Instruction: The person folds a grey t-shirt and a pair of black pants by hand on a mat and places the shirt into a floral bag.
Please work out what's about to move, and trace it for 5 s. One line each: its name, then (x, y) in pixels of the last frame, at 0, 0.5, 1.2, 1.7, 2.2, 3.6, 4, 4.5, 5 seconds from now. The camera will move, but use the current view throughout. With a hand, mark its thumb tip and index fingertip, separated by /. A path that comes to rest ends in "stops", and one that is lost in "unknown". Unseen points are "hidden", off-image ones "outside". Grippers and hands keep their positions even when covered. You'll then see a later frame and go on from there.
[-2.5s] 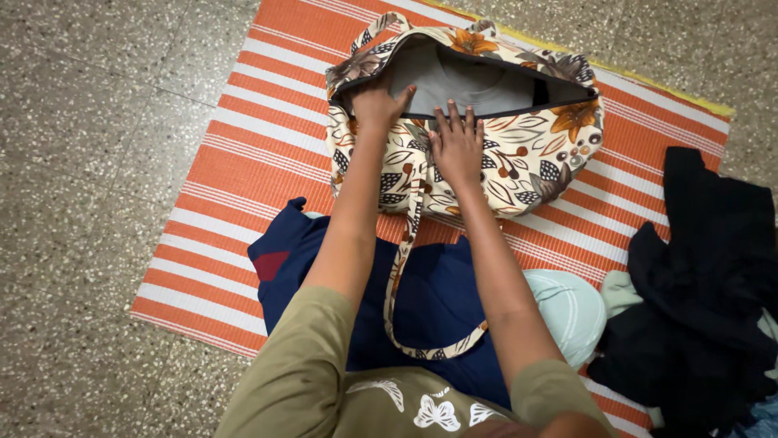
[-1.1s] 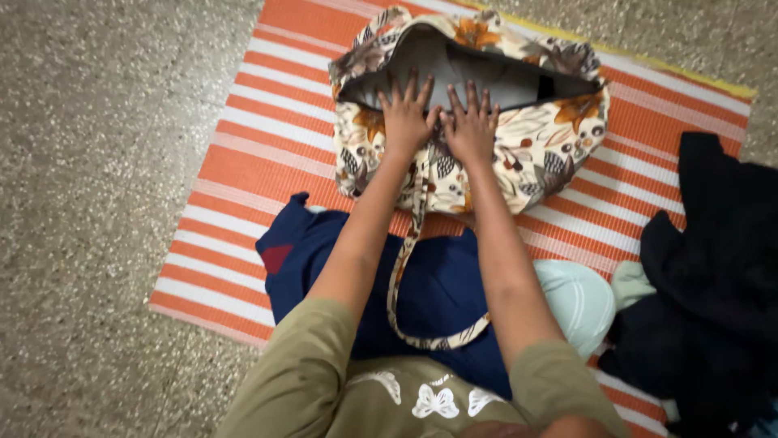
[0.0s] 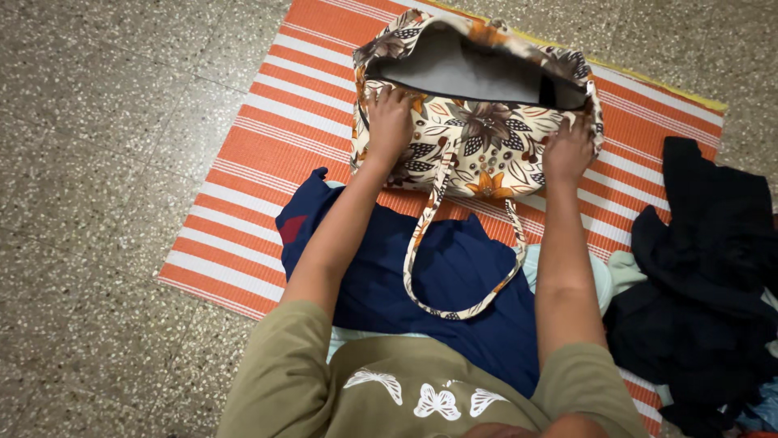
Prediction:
left hand: (405, 109)/(407, 93) (403, 111)/(380, 85) (445, 123)/(438, 96) (444, 119)/(441, 97) (444, 127)/(441, 103) (443, 129)/(440, 107) (440, 165)/(449, 174) (431, 178)/(446, 180) (420, 100)/(417, 82)
right hand: (554, 134)/(566, 118) (604, 125)/(602, 111) (582, 156)/(597, 144) (583, 152)/(599, 140) (603, 93)/(601, 80) (571, 158)/(572, 156) (505, 245)/(497, 240) (504, 243)/(496, 243) (550, 105)/(555, 87)

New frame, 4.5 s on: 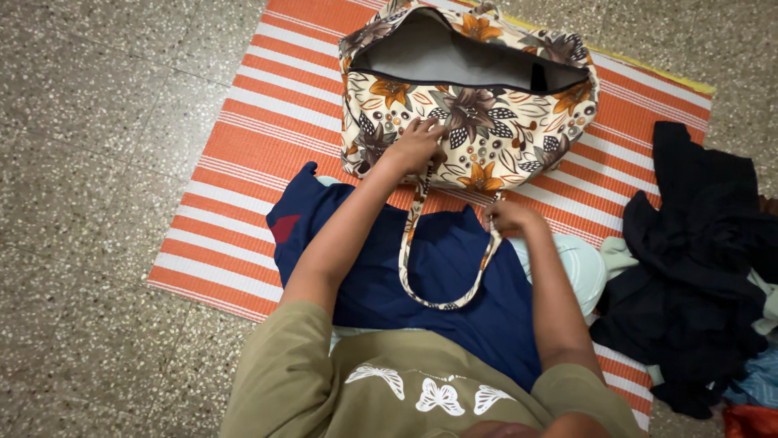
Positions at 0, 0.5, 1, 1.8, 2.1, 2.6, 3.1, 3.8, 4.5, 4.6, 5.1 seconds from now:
floral bag: (468, 97) (463, 90) (460, 90) (457, 92) (458, 96) (456, 96) (463, 97) (323, 50) (234, 51) (233, 54) (203, 57)
left hand: (421, 167)/(436, 169) (407, 88)/(403, 70) (421, 107)/(421, 92) (425, 102)/(431, 89) (423, 102)/(429, 89) (447, 133)/(447, 104) (450, 135)/(444, 108) (345, 65)/(320, 59) (326, 76)/(332, 68) (317, 81)/(324, 67) (306, 67)/(308, 54)
right hand: (494, 229)/(486, 229) (537, 90)/(541, 72) (515, 88)/(513, 95) (503, 13)/outside (460, 57)/(478, 27) (556, 134)/(569, 129) (531, 157)/(517, 145) (418, 48)/(401, 55) (395, 119)/(394, 117) (410, 135)/(408, 133) (451, 150)/(452, 142)

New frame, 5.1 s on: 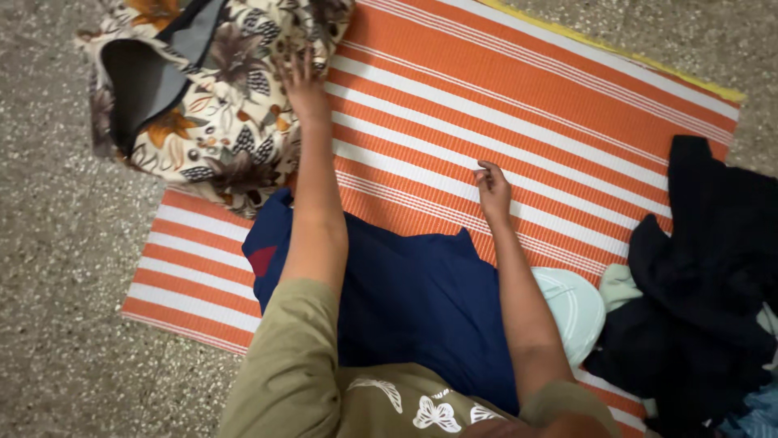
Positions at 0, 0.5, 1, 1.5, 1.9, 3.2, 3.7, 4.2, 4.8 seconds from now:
floral bag: (213, 91) (240, 107) stops
black pants: (703, 262) (703, 262) (703, 262) (703, 262) (721, 310) (687, 263) (675, 255) (519, 213) (485, 183)
left hand: (319, 84)/(320, 69) (390, 142)/(377, 122) (519, 219)/(547, 188) (555, 244)/(589, 225) (566, 251)/(589, 230) (329, 126)/(345, 134) (438, 163)/(439, 168) (439, 206)/(421, 168) (429, 162)/(418, 155)
right hand: (479, 171)/(480, 161) (479, 195)/(482, 180) (554, 215)/(564, 210) (605, 253)/(607, 253) (615, 247)/(620, 245) (558, 224)/(585, 215) (520, 214)/(530, 206) (479, 237)/(470, 217) (488, 223)/(510, 196)

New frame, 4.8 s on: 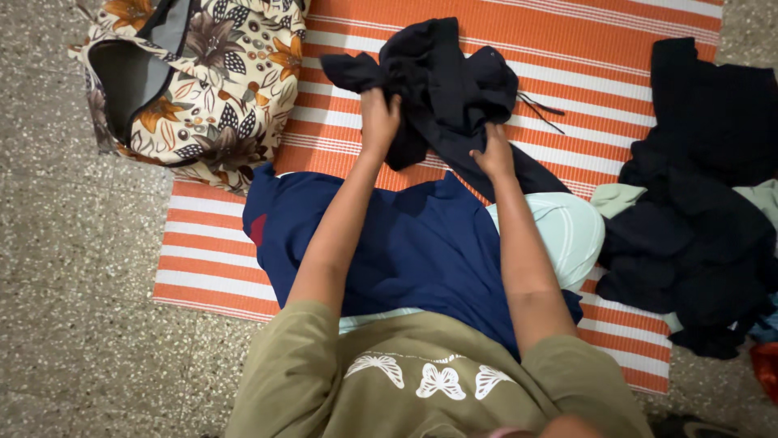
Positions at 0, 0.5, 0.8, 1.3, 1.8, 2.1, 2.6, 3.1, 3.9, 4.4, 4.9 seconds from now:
black pants: (444, 97) (419, 68) (423, 70) (425, 61) (424, 79) (419, 72) (418, 66) (417, 58) (438, 57) (445, 72) (458, 84)
left hand: (397, 96)/(385, 90) (435, 112)/(431, 96) (430, 139)/(433, 101) (432, 137)/(429, 100) (431, 131)/(412, 134) (433, 111)/(439, 86) (423, 106)/(417, 93) (423, 99)/(431, 72) (377, 73)/(391, 52) (375, 65)/(369, 53) (365, 84)/(371, 51)
right hand: (470, 153)/(488, 122) (464, 123)/(461, 114) (473, 117)/(475, 114) (471, 105)/(499, 82) (470, 122)/(480, 118) (460, 122)/(459, 113) (486, 111)/(471, 94) (483, 112)/(471, 93) (557, 96)/(563, 78) (541, 99)/(552, 78) (584, 89)/(591, 78)

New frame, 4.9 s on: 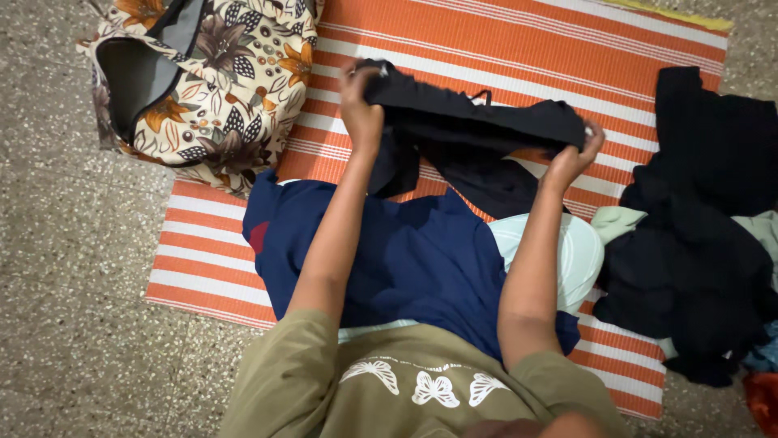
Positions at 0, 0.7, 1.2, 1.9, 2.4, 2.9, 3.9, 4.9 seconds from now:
black pants: (468, 131) (447, 139) (457, 152) (459, 55) (443, 110) (473, 29) (443, 83) (445, 98)
left hand: (368, 108)/(376, 77) (396, 152)/(401, 121) (423, 90)/(414, 77) (389, 75)/(389, 74) (378, 169)/(373, 168) (381, 22)/(378, 15) (375, 130)/(376, 131) (363, 148)/(363, 140)
right hand: (580, 127)/(587, 118) (489, 181)/(477, 149) (499, 135)/(481, 124) (568, 120)/(567, 87) (505, 196)/(495, 193) (557, 71)/(548, 61) (518, 173)/(508, 166) (509, 190)/(508, 175)

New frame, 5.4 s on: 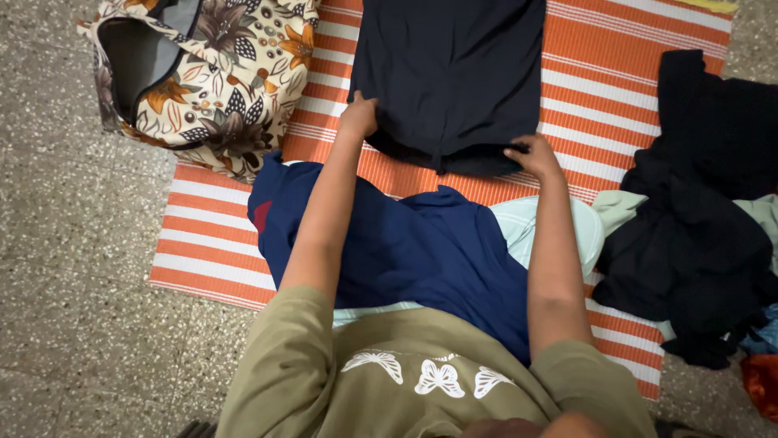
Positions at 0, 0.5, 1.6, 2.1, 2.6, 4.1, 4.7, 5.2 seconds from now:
black pants: (447, 80) (446, 93) (450, 97) (446, 97) (416, 96) (416, 102) (407, 100) (411, 89)
left hand: (367, 117)/(377, 103) (407, 144)/(424, 138) (410, 172)/(429, 151) (418, 154)/(418, 127) (371, 123)/(361, 103) (456, 159)/(448, 149) (400, 136)/(402, 108) (410, 134)/(389, 101)
right hand: (507, 153)/(512, 141) (452, 170)/(446, 168) (508, 122)/(525, 100) (505, 156)/(531, 135) (476, 160)/(467, 157) (504, 134)/(501, 126) (445, 184)/(434, 179) (467, 124)/(460, 98)

